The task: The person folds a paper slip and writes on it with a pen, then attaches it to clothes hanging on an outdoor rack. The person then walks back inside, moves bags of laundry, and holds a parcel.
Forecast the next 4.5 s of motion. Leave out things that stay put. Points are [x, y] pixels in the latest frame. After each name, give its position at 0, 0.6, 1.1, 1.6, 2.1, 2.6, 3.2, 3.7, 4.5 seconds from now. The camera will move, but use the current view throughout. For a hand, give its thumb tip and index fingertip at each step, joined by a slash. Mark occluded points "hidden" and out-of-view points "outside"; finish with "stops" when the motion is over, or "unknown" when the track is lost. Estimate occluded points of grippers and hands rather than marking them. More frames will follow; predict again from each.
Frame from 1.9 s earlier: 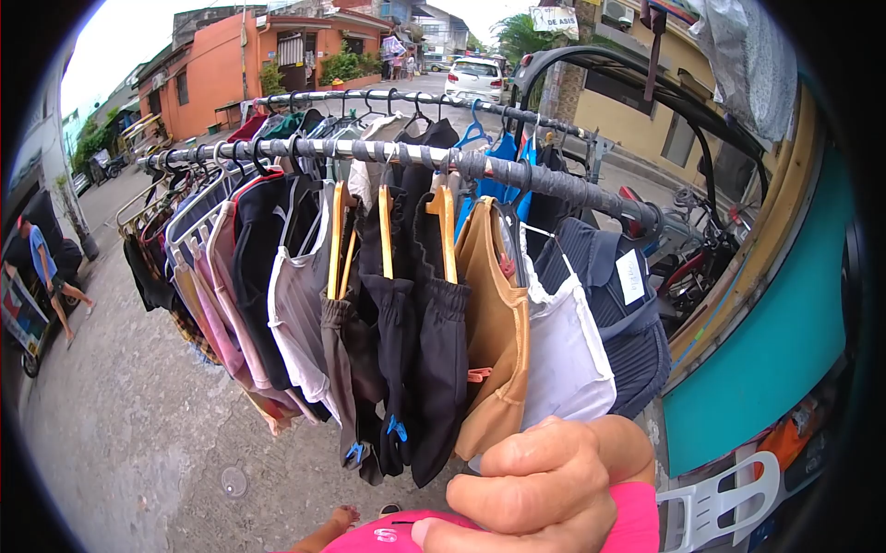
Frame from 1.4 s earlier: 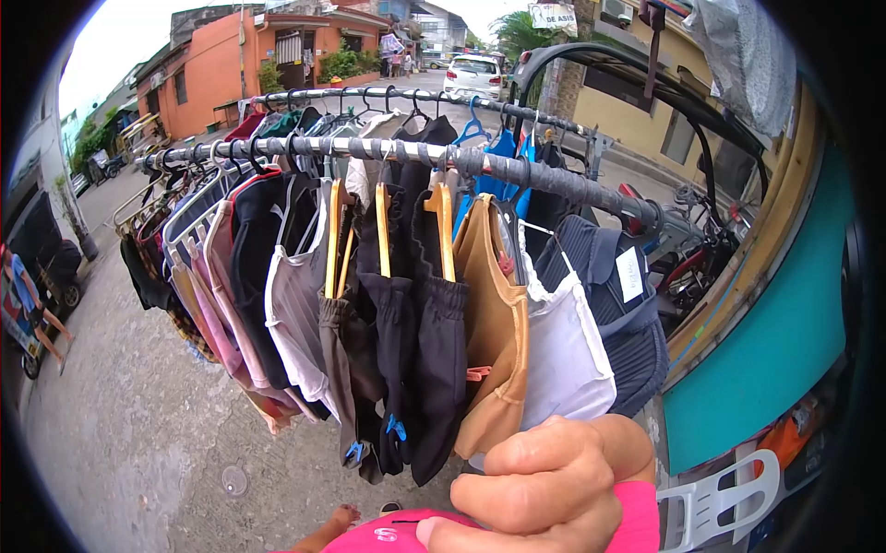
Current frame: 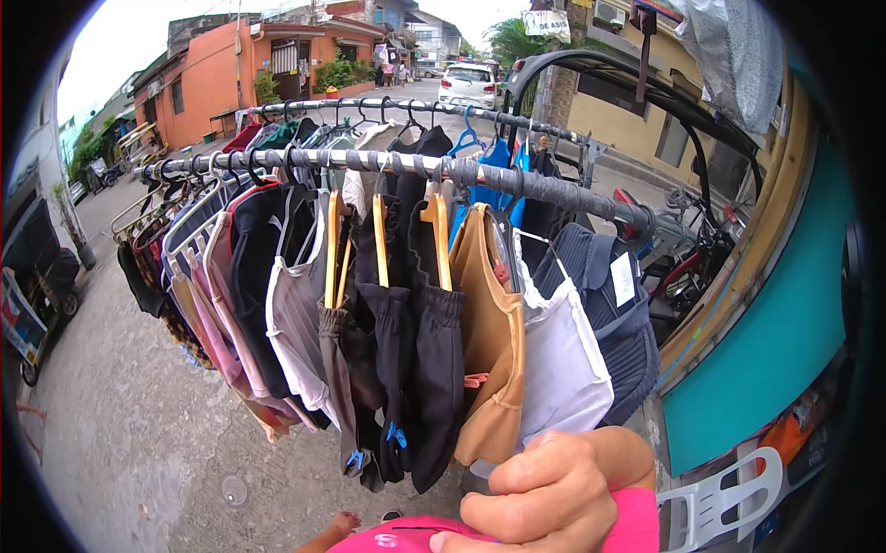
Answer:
left hand: [358, 517]/[359, 515] [373, 502]/[374, 504] [424, 513]/[425, 518] outside outside [632, 547]/[627, 545] outside outside unknown
right hand: outside [478, 494]/[483, 488] outside outside outside outside unknown

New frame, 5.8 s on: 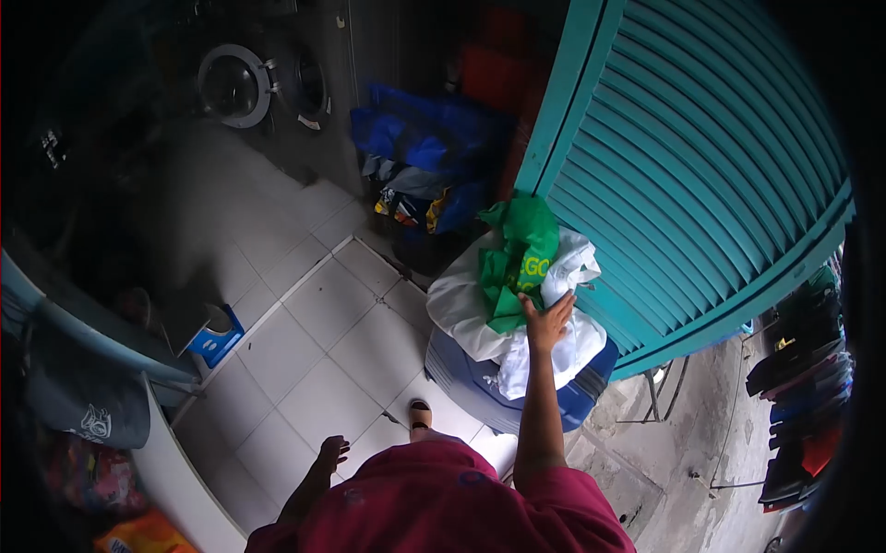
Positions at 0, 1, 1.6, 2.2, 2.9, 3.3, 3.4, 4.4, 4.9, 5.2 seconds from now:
bundle of green and white bags: [526, 288] [488, 247] [502, 63] [448, 100] [407, 92] hidden hidden hidden hidden hidden
left hand: [342, 437]/[341, 434] [297, 295]/[299, 295] [291, 278]/[291, 281] [323, 254]/[324, 256] [303, 291]/[302, 293] [280, 363]/[279, 364] [287, 409]/[288, 411] [225, 424]/[231, 429] [285, 475]/[288, 475] [271, 526]/[277, 529]
right hand: [520, 299]/[572, 292] [499, 234]/[512, 228] [533, 26]/[540, 22] [455, 116]/[461, 110] [371, 85]/[367, 83] [239, 168]/[234, 169] [225, 235]/[222, 239] [174, 347]/[176, 350] [193, 405]/[198, 407] [190, 449]/[196, 447]

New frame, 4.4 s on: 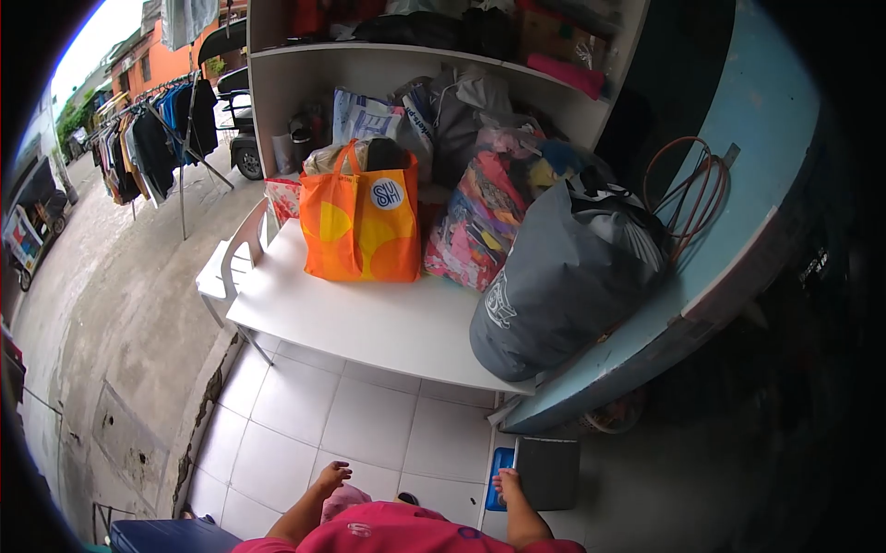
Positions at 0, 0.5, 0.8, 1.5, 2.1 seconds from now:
left hand: [346, 470]/[346, 466] [286, 449]/[290, 448] [272, 389]/[273, 387] [334, 312]/[336, 311] [334, 320]/[335, 323]
right hand: [498, 473]/[496, 470] [418, 448]/[415, 448] [384, 405]/[386, 409] [438, 345]/[437, 348] [455, 354]/[452, 357]

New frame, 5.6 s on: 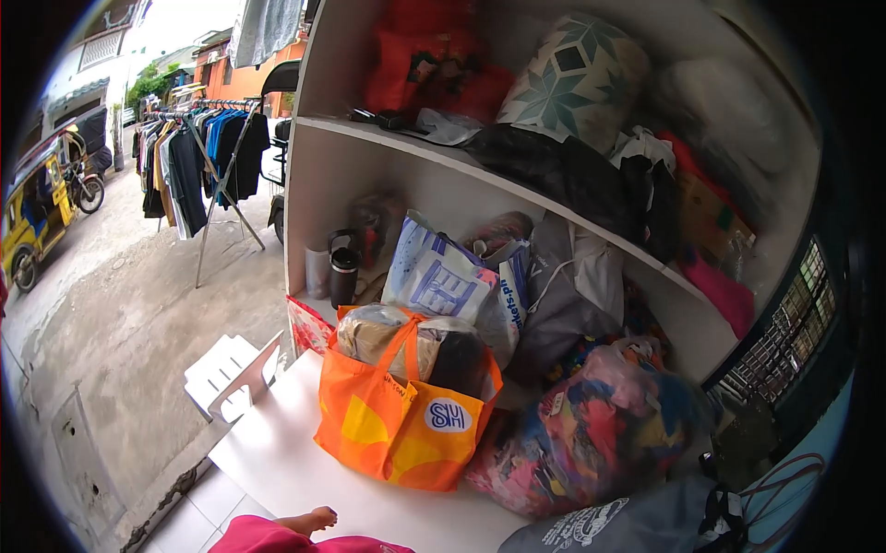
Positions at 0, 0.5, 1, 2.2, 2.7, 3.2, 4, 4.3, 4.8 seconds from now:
black parcel with white label and red fragile sticker: [662, 210] [662, 210] [662, 210] [664, 208] [685, 247] [459, 424] [491, 491] [486, 498] [431, 458]

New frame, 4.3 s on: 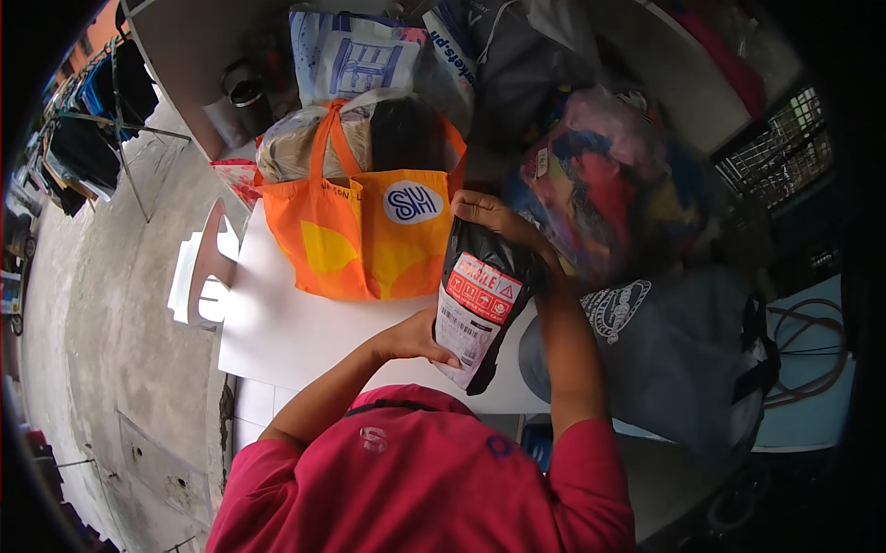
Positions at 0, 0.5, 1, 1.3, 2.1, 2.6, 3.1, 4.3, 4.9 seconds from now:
black parcel with white label and red fragile sticker: [480, 301] [404, 263] [418, 263] [420, 265] [422, 266] [423, 264] [425, 262] [412, 268] [412, 267]
left hand: [459, 365]/[470, 302] [422, 300]/[403, 271] [419, 299]/[399, 273] [420, 302]/[400, 273] [423, 304]/[406, 276] [424, 305]/[404, 274] [429, 317]/[403, 270] [412, 324]/[404, 280] [410, 325]/[406, 283]
right hand: [458, 207]/[451, 219] [443, 281]/[446, 263] [437, 302]/[441, 276] [440, 305]/[443, 276] [441, 307]/[446, 278] [441, 305]/[446, 276] [444, 302]/[447, 275] [453, 303]/[445, 281] [449, 307]/[444, 283]

